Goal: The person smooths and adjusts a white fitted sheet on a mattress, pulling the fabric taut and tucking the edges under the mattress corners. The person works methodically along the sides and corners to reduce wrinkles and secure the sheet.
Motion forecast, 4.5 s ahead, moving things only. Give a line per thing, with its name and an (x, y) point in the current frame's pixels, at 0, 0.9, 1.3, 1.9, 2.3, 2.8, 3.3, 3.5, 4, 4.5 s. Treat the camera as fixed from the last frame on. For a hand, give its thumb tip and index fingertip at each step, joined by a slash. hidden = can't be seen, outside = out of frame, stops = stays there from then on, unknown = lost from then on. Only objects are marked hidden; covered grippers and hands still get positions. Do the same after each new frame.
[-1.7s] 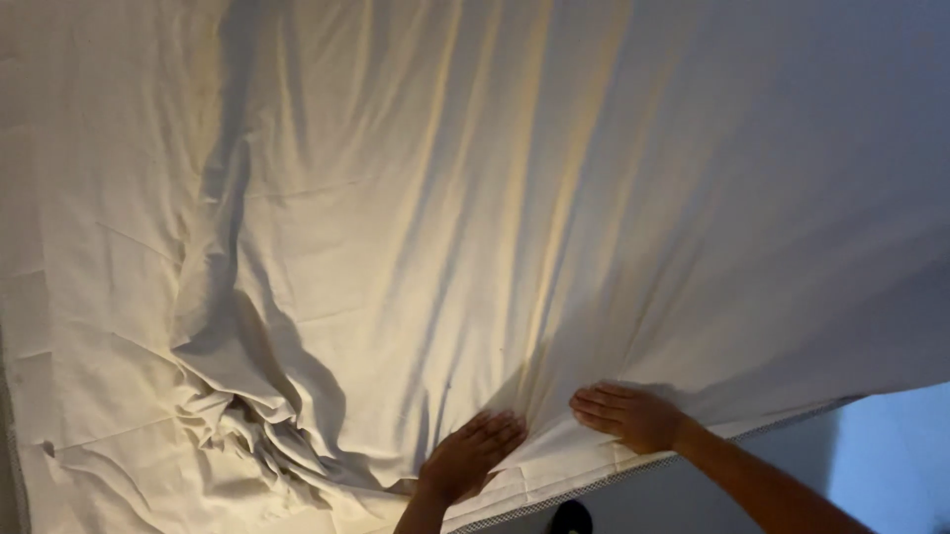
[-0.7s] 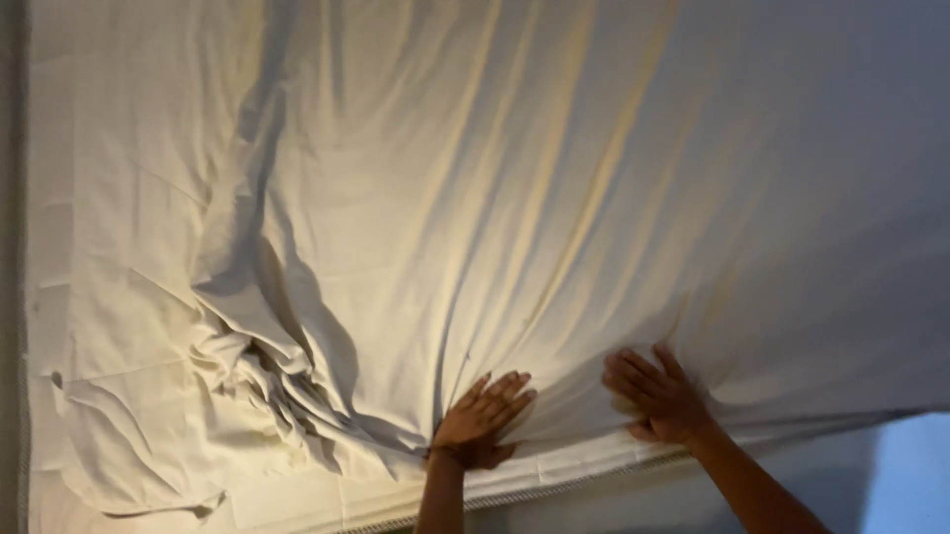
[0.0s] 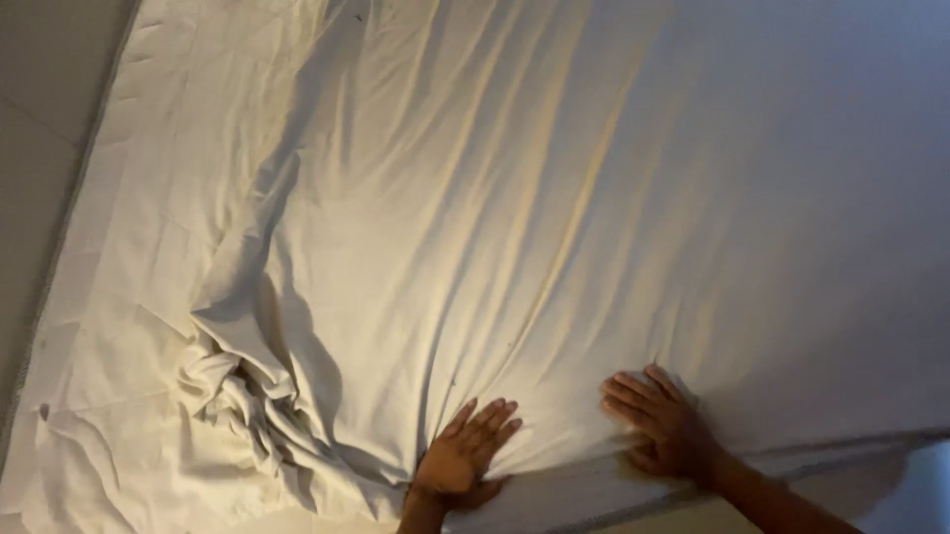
white fitted sheet: (698, 156) (727, 297) (760, 354) (756, 374) (754, 330) (761, 338) (702, 259) (680, 198) (655, 108) (659, 61)
left hand: (504, 481)/(518, 420) (513, 495)/(516, 448) (513, 522)/(504, 483) (507, 529)/(492, 488) (511, 510)/(508, 465) outside/(550, 510) (528, 430)/(521, 394) (522, 357)/(515, 325) (524, 278)/(515, 250) (528, 269)/(536, 256)
right hand: (620, 456)/(607, 402) (708, 426)/(716, 397) (711, 440)/(739, 414) (708, 449)/(721, 419) (716, 444)/(719, 423) (671, 515)/(661, 481) (660, 383)/(650, 362) (652, 319)/(643, 300) (648, 242)/(639, 228) (644, 248)/(640, 225)

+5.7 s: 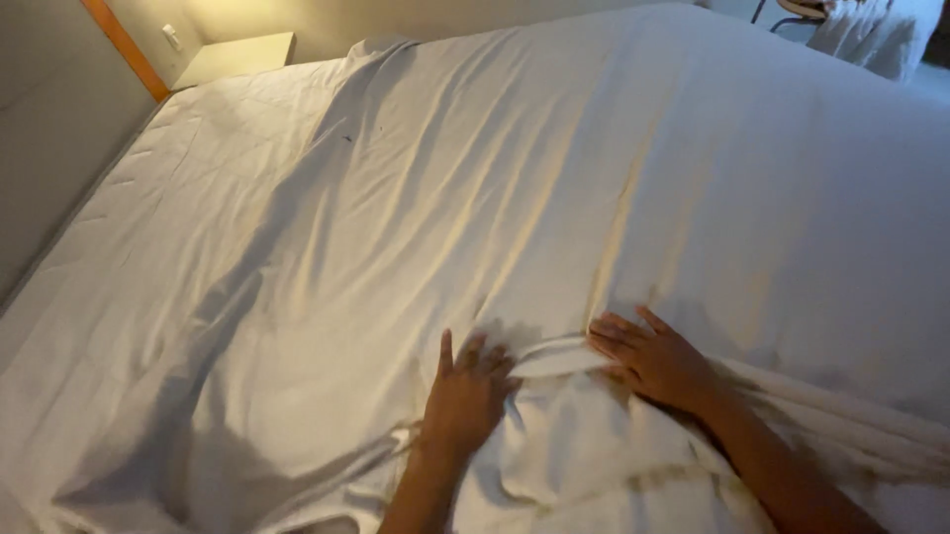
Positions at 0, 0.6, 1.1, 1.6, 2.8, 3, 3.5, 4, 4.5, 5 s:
white fitted sheet: (631, 185) (671, 257) (695, 284) (701, 306) (730, 364) (732, 371) (742, 330) (701, 270) (698, 302) (737, 305)
left hand: (512, 385)/(510, 360) (520, 456)/(520, 435) (508, 491)/(508, 459) outside/(509, 491) outside outside outside/(590, 498) (605, 492)/(595, 444) (615, 523)/(619, 479) (625, 518)/(611, 462)
right hand: (608, 379)/(591, 338) (614, 432)/(597, 394) (620, 455)/(605, 414) (622, 492)/(624, 421) outside outside (690, 527)/(673, 467) (675, 419)/(652, 392) (683, 431)/(666, 403) (727, 437)/(724, 396)

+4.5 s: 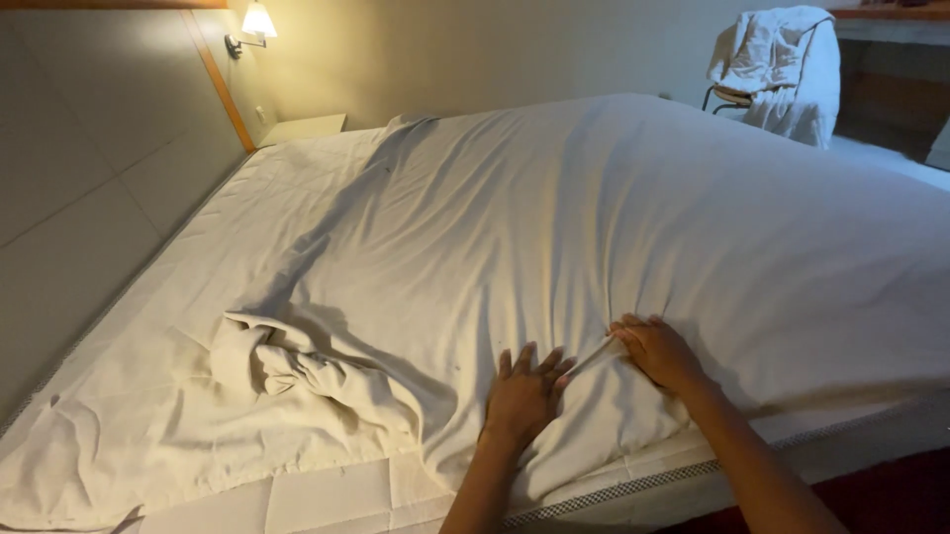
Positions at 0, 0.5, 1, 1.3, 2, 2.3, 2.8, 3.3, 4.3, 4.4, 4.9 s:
white fitted sheet: (616, 230) (638, 225) (635, 229) (643, 221) (619, 232) (613, 231) (593, 223) (604, 238) (590, 237) (589, 238) (599, 233)
left hand: (564, 379)/(570, 358) (571, 373)/(564, 346) (654, 383)/(651, 357) (680, 400)/(681, 375) (622, 384)/(615, 350) (504, 358)/(492, 328) (476, 352)/(470, 330) (470, 355)/(436, 335) (439, 371)/(436, 349) (440, 371)/(437, 356) (544, 374)/(522, 342)
right hand: (624, 343)/(612, 327) (650, 335)/(647, 306) (705, 339)/(693, 325) (730, 336)/(714, 326) (681, 339)/(679, 319) (584, 326)/(585, 299) (556, 331)/(558, 310) (515, 343)/(562, 328) (505, 351)/(519, 337) (500, 358)/(513, 335) (626, 359)/(620, 326)

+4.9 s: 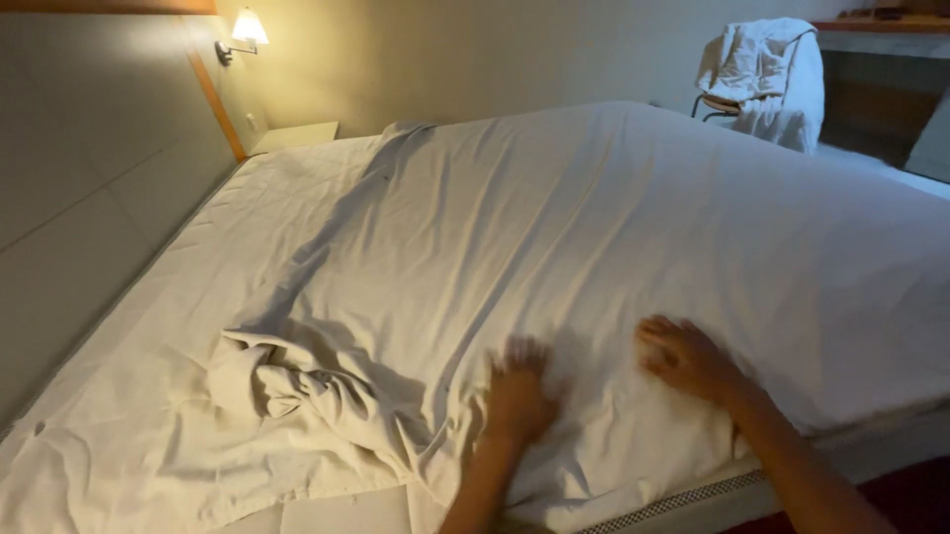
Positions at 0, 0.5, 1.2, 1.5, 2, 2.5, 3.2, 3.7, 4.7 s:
white fitted sheet: (616, 237) (632, 243) (635, 253) (617, 251) (614, 254) (588, 265) (592, 260) (589, 256) (620, 246)
left hand: (564, 379)/(539, 346) (613, 414)/(618, 387) (620, 429)/(617, 395) (504, 394)/(492, 362) (378, 394)/(355, 375) (362, 406)/(348, 387) (358, 403)/(345, 385) (362, 400)/(349, 385) (351, 409)/(348, 384)
right hand: (641, 363)/(634, 329) (664, 361)/(650, 347) (665, 373)/(656, 358) (577, 363)/(571, 348) (444, 407)/(442, 382) (419, 428)/(422, 396) (423, 423)/(422, 394) (428, 417)/(426, 391) (445, 416)/(439, 397)

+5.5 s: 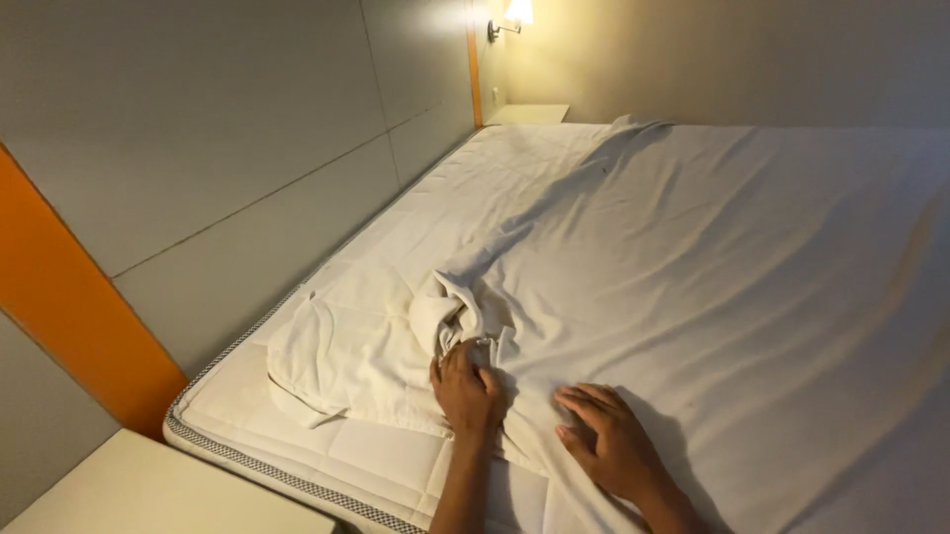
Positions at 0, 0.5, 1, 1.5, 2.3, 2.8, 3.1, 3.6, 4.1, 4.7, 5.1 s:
white fitted sheet: (794, 304) (800, 324) (798, 334) (791, 328) (784, 298) (770, 283) (770, 278) (783, 255) (790, 232) (785, 223) (783, 199)
left hand: (482, 365)/(474, 337) (488, 366)/(472, 339) (481, 368)/(468, 343) (476, 361)/(472, 342) (477, 353)/(459, 323) (468, 319)/(459, 285) (493, 295)/(482, 263) (549, 257)/(535, 231) (576, 242)/(560, 219) (603, 252)/(584, 219) (593, 236)/(574, 220)
right hand: (560, 431)/(560, 395) (539, 444)/(540, 397) (531, 441)/(537, 398) (542, 434)/(538, 402) (530, 417)/(534, 396) (557, 373)/(559, 344) (577, 344)/(582, 318) (626, 296)/(632, 279) (651, 273)/(654, 259) (661, 272)/(664, 257) (600, 262)/(618, 234)

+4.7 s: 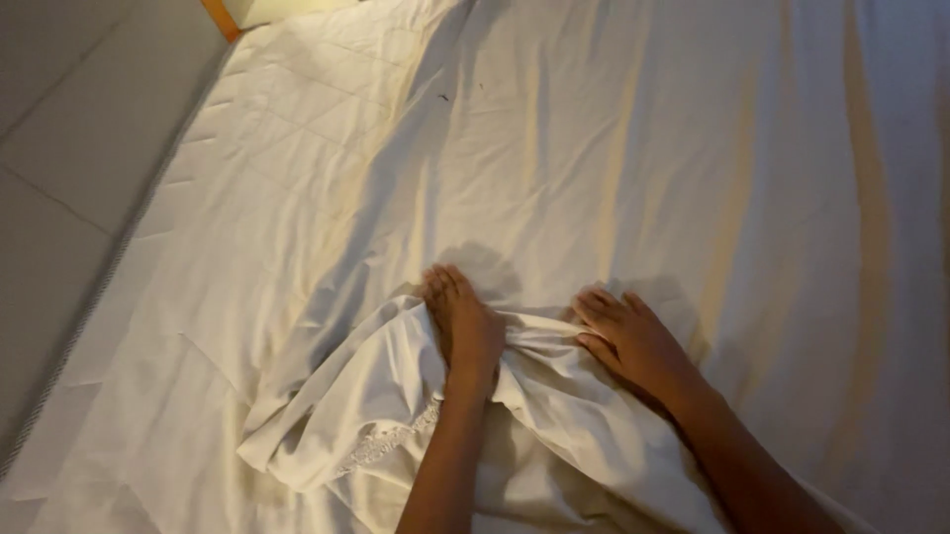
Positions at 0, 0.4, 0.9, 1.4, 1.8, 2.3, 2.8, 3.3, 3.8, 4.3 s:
white fitted sheet: (735, 230) (746, 224) (748, 246) (796, 306) (851, 457) (812, 497) (635, 463) outside outside outside
left hand: (491, 306)/(447, 262) (470, 324)/(432, 297) (422, 354)/(404, 320) (385, 445)/(385, 406) outside/(336, 533) outside outside outside outside outside
right hand: (581, 341)/(578, 307) (495, 391)/(509, 328) (514, 368)/(502, 331) (505, 454)/(516, 448) outside outside outside outside outside outside

